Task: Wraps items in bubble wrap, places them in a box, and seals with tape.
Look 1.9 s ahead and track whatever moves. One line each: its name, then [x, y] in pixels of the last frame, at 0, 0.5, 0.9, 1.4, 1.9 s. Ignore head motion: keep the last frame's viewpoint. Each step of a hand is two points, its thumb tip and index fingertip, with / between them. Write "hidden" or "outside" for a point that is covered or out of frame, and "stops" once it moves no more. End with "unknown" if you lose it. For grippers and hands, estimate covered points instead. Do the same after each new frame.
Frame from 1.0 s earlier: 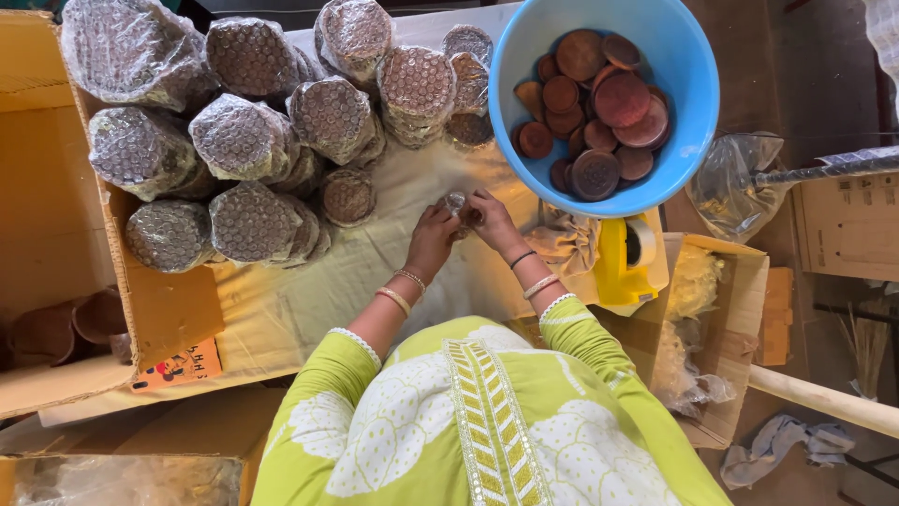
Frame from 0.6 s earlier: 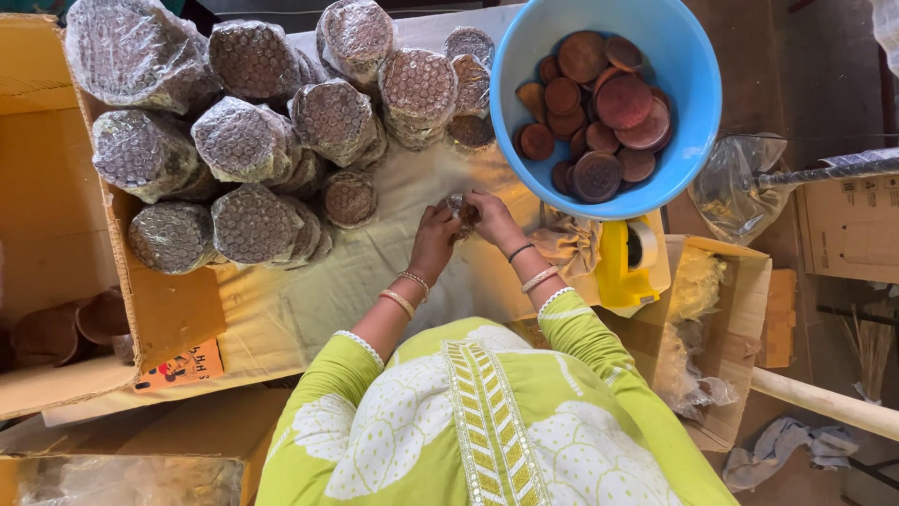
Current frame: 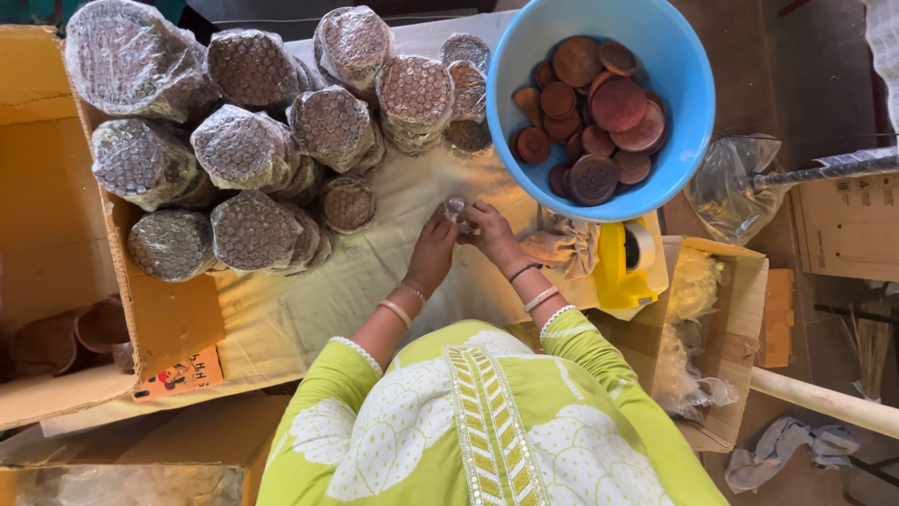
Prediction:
left hand: [450, 244]/[458, 231] [452, 254]/[459, 233] [439, 246]/[436, 223] [444, 249]/[436, 220] [452, 263]/[450, 228]

